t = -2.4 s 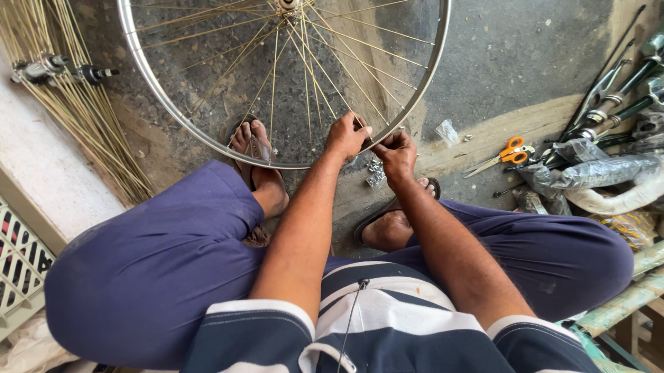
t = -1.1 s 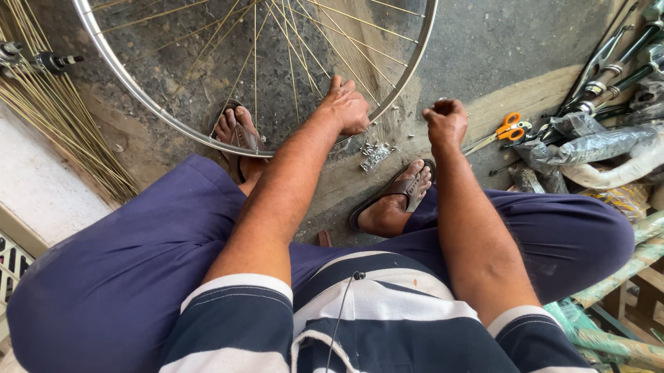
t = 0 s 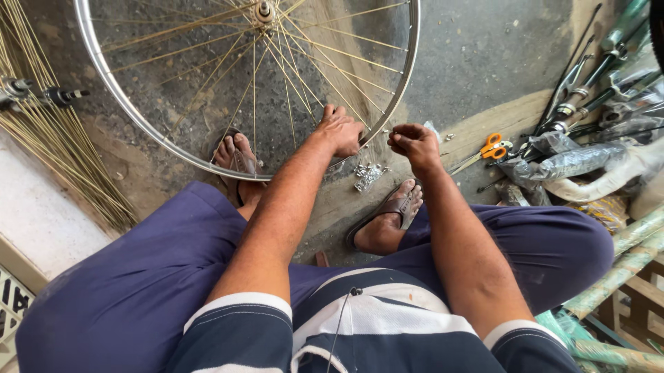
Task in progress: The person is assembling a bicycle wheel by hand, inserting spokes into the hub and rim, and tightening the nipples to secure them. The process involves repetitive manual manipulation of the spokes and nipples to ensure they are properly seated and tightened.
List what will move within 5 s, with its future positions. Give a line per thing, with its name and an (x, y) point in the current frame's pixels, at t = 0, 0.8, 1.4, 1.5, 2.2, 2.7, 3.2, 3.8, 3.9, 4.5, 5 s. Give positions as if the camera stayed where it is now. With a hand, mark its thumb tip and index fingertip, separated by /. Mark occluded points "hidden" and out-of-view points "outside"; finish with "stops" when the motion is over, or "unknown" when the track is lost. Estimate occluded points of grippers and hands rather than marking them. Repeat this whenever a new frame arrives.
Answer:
spoked bicycle wheel: (261, 21) (262, 24) (265, 35) (263, 35) (276, 26) (294, 32) (292, 36) (290, 40) (288, 40) (289, 40) (295, 21)
small silver spoke nipple: hidden hidden hidden hidden (357, 158) (371, 156) (370, 157) hidden hidden hidden hidden
left hand: (349, 144)/(352, 140) (350, 138)/(352, 139) (330, 119)/(315, 108) (323, 134)/(308, 128) (349, 139)/(341, 128) (366, 138)/(358, 131) (367, 141)/(359, 132) (369, 143)/(357, 133) (369, 143)/(357, 131) (368, 145)/(355, 133) (365, 148)/(355, 131)
right hand: (396, 135)/(395, 129) (406, 153)/(403, 149) (379, 163)/(381, 166) (378, 161)/(380, 163) (364, 166)/(359, 159) (375, 153)/(386, 149) (372, 152)/(384, 150) (384, 154)/(387, 146) (392, 149)/(396, 145) (391, 168)/(384, 163) (380, 170)/(383, 171)

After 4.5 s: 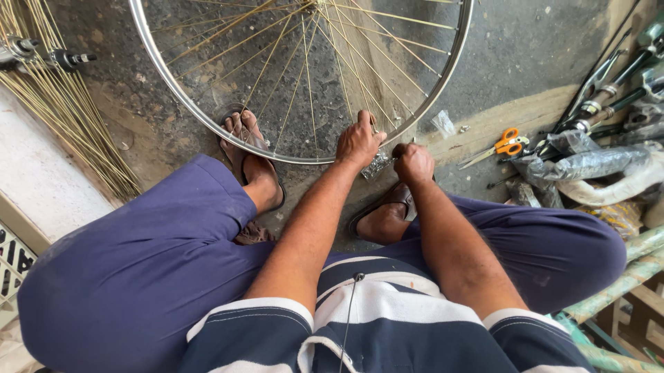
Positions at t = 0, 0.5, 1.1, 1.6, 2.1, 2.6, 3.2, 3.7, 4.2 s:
spoked bicycle wheel: (309, 16) outside (325, 1) outside outside outside (311, 3) (290, 2) (253, 10)
left hand: (381, 135)/(368, 122) (378, 138)/(369, 119) (381, 138)/(372, 119) (387, 135)/(375, 116) (383, 133)/(366, 119) (299, 42)/(296, 31) (271, 11)/(277, 7) (245, 12)/(251, 6) (193, 40)/(205, 39)
right hand: (401, 160)/(395, 154) (390, 162)/(393, 162) (404, 141)/(404, 134) (433, 109)/(428, 97) (400, 133)/(402, 131) (390, 136)/(389, 136) (386, 136)/(384, 138) (393, 122)/(390, 123) (399, 101)/(398, 100)

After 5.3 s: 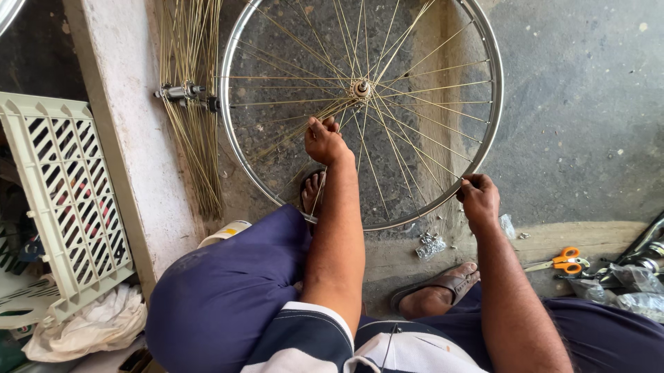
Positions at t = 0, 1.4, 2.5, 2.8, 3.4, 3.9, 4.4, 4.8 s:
spoked bicycle wheel: (361, 90) (358, 89) (347, 92) (366, 89) (360, 85) (363, 94) (364, 93) (384, 91)
small silver spoke nipple: hidden hidden hidden hidden (429, 232) (427, 212) hidden hidden
left hand: (310, 119)/(322, 119) (316, 80)/(320, 83) (326, 120)/(318, 126) (384, 158)/(386, 167) (418, 196)/(409, 190) (425, 195)/(416, 189) (426, 192)/(416, 186) (437, 215)/(438, 206)
right hand: (465, 180)/(464, 178) (463, 179)/(462, 177) (390, 215)/(388, 210) (382, 241)/(377, 232) (432, 233)/(430, 228) (431, 212)/(445, 211) (432, 208)/(444, 206) (432, 220)/(435, 214)

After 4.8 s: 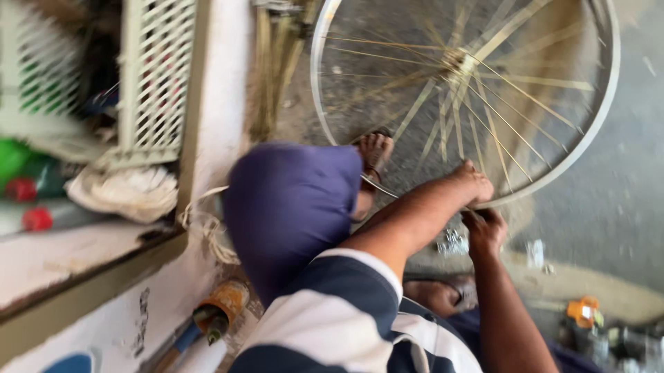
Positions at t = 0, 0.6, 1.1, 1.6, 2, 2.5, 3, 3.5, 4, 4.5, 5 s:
spoked bicycle wheel: (459, 64) (439, 54) (435, 78) (442, 85) (433, 85) (440, 75) (456, 66) (456, 66) (453, 71) (448, 78) (446, 79)
small silver spoke nipple: hidden hidden hidden hidden hidden hidden (531, 223) (532, 216) (532, 207) (516, 205) (492, 212)
left hand: (476, 206)/(479, 199) (467, 195)/(470, 189) (462, 208)/(459, 207) (480, 201)/(479, 204) (476, 204)/(471, 203) (471, 202)/(465, 203) (475, 198)/(473, 198) (480, 196)/(482, 201) (483, 196)/(477, 195) (450, 179)/(443, 174) (450, 200)/(446, 189)
right hand: (467, 211)/(471, 207) (464, 205)/(469, 203) (486, 219)/(490, 211) (513, 230)/(522, 225) (475, 233)/(483, 235) (482, 224)/(477, 220) (537, 227)/(538, 219) (538, 220)/(538, 210) (538, 210)/(539, 202) (522, 207)/(521, 201) (499, 213)/(497, 208)

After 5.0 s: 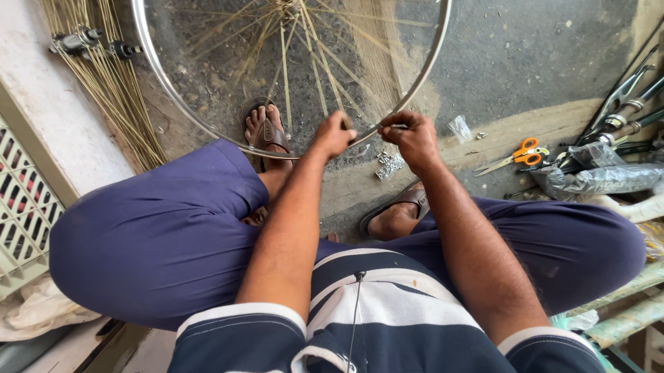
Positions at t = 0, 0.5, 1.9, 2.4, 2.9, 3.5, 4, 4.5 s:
spoked bicycle wheel: (289, 12) (290, 26) outside stops
left hand: (353, 133)/(346, 124) (375, 120)/(368, 112) (374, 127)/(364, 110) stops
right hand: (386, 127)/(383, 123) (381, 140)/(391, 137) (371, 142)/(375, 134) stops

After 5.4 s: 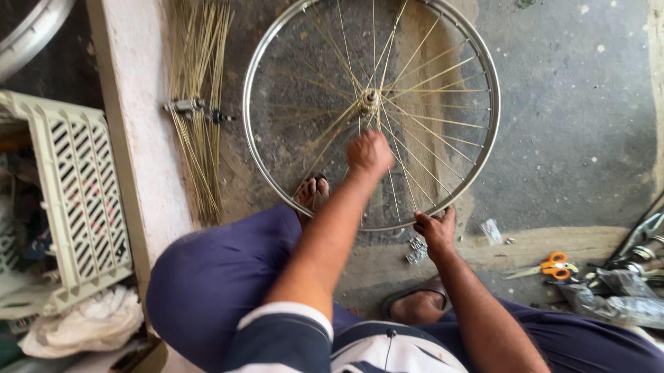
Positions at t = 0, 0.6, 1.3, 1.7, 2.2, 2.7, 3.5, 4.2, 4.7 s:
spoked bicycle wheel: (370, 102) (372, 99) (371, 98) (364, 107) (357, 124) (365, 124) (372, 131) (375, 121) (375, 120)
left hand: (378, 144)/(374, 143) (358, 131)/(350, 114) (352, 125)/(347, 113) (371, 168)/(363, 171) (398, 205)/(387, 199) (413, 213)/(405, 205) (437, 211)/(427, 203) stops
right hand: (417, 214)/(439, 205) (421, 212)/(442, 206) (424, 212)/(454, 202) (436, 207)/(458, 191) (446, 225)/(447, 220) (414, 245)/(417, 251) (434, 243)/(435, 240) (426, 251)/(426, 245) (442, 231)/(444, 228)

